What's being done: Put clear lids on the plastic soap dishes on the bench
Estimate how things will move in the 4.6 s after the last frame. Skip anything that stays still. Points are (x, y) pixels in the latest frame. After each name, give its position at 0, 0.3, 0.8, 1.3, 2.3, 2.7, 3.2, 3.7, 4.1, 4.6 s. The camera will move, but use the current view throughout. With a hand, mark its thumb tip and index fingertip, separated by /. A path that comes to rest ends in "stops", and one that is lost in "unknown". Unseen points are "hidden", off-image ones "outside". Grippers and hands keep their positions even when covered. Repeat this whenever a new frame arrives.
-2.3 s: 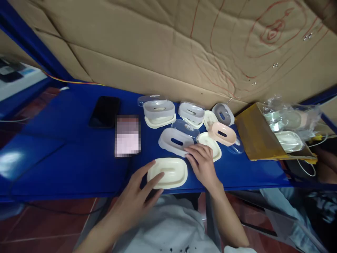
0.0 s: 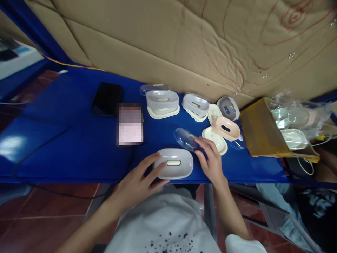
grey slotted soap dish tray: (174, 164) (173, 161) (173, 161) (175, 158) (174, 139) (175, 128) stops
clear lid with sticker: (187, 140) (172, 158) (172, 160) (177, 157) (176, 137) (176, 126) stops
cream soap dish base: (215, 140) (215, 140) (215, 140) (215, 140) (216, 142) (213, 144) (194, 164) stops
peach slotted soap dish tray: (226, 129) (226, 129) (226, 129) (226, 129) (226, 129) (226, 129) (218, 132) (194, 162) stops
clear lid with sticker: (237, 142) (237, 142) (237, 142) (237, 142) (237, 142) (237, 142) (237, 142) (237, 142) (236, 139) (196, 158)
left hand: (165, 177)/(166, 163) (166, 175)/(161, 161) (155, 168)/(153, 143) (157, 158)/(157, 134) (174, 149)/(179, 139) (171, 140)/(182, 127) (183, 178)/(187, 169) (177, 173)/(184, 168) (176, 175)/(184, 172) (180, 174)/(183, 155)
right hand: (196, 153)/(193, 141) (183, 173)/(179, 163) (180, 175)/(172, 169) (188, 174)/(180, 164) (220, 153)/(218, 146) (210, 158)/(206, 149) (218, 144)/(216, 136) (205, 181)/(193, 170) (225, 149)/(231, 139) (202, 171)/(208, 154)

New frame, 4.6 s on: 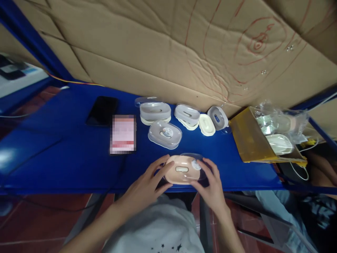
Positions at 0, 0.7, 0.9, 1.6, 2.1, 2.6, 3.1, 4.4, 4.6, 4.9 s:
peach slotted soap dish tray: (182, 170) (181, 172) (182, 169) (196, 143) stops
clear lid with sticker: (187, 165) (182, 170) (182, 167) (196, 141) stops
cream soap dish base: (206, 124) (206, 124) (206, 124) (210, 128) (200, 174) (178, 172) (172, 182) (178, 172) stops
grey slotted soap dish tray: (217, 117) (217, 117) (217, 117) (217, 117) (217, 117) (217, 124) (185, 170) (178, 172) stops
left hand: (171, 182)/(173, 162) (171, 184)/(174, 164) (171, 181)/(174, 161) (166, 182)/(174, 175) (173, 189)/(181, 177) (169, 184)/(170, 180) (169, 184)/(177, 166) (165, 182)/(167, 175) stops
right hand: (193, 178)/(199, 161) (180, 183)/(187, 168) (183, 181)/(188, 165) (214, 142)/(211, 138) (207, 189)/(208, 185) (224, 124)/(226, 120) (195, 180)/(187, 179) (216, 155)/(211, 146) (199, 117)/(199, 108) (196, 111)/(196, 108)

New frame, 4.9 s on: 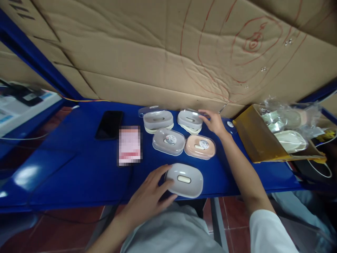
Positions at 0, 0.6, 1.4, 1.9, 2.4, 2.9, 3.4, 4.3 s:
grey slotted soap dish tray: (184, 180) (182, 175) (182, 177) (180, 172) (191, 179) (230, 149) (221, 132) (221, 132)
clear lid with sticker: (193, 115) (192, 167) (182, 174) (180, 170) (191, 176) (231, 147) (222, 130) (222, 130)
grey slotted soap dish tray: (190, 121) (190, 121) (190, 121) (190, 121) (190, 121) (190, 121) (191, 120) (181, 172)
left hand: (172, 192)/(174, 184) (173, 189)/(171, 168) (173, 191)/(170, 177) (171, 184)/(174, 168) (173, 190)/(176, 169) (172, 188)/(176, 168) (172, 187)/(177, 172) (171, 185)/(177, 176)
right hand: (198, 115)/(197, 112) (207, 183)/(206, 175) (195, 194)/(190, 188) (193, 185)/(187, 179) (200, 195)/(198, 186) (233, 160)/(235, 151) (192, 123)/(192, 116) (195, 140)/(191, 138)

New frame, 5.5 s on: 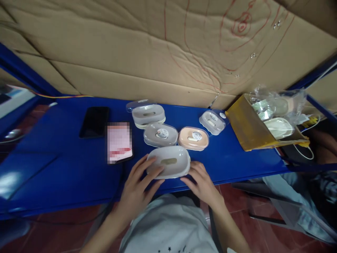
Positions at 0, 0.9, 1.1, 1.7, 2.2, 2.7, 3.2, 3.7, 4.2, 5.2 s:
cream soap dish base: (176, 173) (173, 165) (173, 165) (173, 164) (175, 165) (175, 165) hidden hidden hidden hidden
grey slotted soap dish tray: (168, 162) (173, 163) (173, 163) (174, 163) (175, 165) (175, 165) (174, 167) (184, 163) (196, 133) (196, 130)
clear lid with sticker: (222, 117) (222, 117) (222, 117) (222, 117) (223, 117) (228, 151) (174, 166) (184, 161) (196, 130) (196, 128)
grey slotted soap dish tray: (148, 114) (148, 114) (148, 114) (148, 114) (148, 114) (148, 114) (148, 114) (148, 114) (148, 114) (188, 155)
left hand: (158, 176)/(164, 168) (164, 178)/(169, 169) (164, 179)/(170, 169) (163, 180)/(170, 171) (165, 181)/(171, 172) (166, 181)/(171, 171) (164, 180)/(162, 160) (164, 178)/(164, 161) (135, 132)/(147, 123) (177, 164)/(185, 159)
right hand: (182, 179)/(180, 173) (185, 175)/(179, 166) (184, 177)/(179, 166) (183, 180)/(177, 170) (226, 122)/(225, 115) (225, 158)/(233, 149) (183, 182)/(179, 167) (190, 176)/(189, 162) (199, 146)/(203, 130) (197, 168)/(199, 158)

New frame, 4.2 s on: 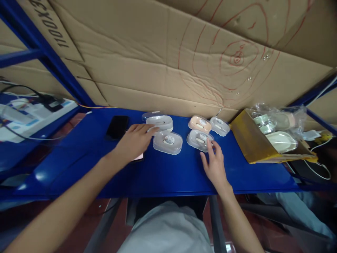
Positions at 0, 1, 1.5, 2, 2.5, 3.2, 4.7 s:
cream soap dish base: (160, 131) (160, 131) (164, 124) (185, 145) (180, 184) (181, 174) hidden
grey slotted soap dish tray: (160, 123) (192, 160) (195, 160) (214, 158) (187, 172) (182, 177) (176, 175)
clear lid with sticker: (153, 115) (153, 115) (153, 115) (153, 115) (153, 115) (153, 115) (176, 172)
left hand: (148, 137)/(158, 130) (182, 166)/(189, 163) (156, 131)/(155, 132) (164, 159)/(174, 155) (167, 187)/(173, 177) (171, 191)/(172, 181) (168, 187)/(165, 162)
right hand: (202, 153)/(206, 139) (200, 175)/(202, 164) (208, 168)/(207, 165) (219, 170)/(219, 171) (201, 189)/(197, 179) (195, 161)/(189, 153) (175, 189)/(170, 168)

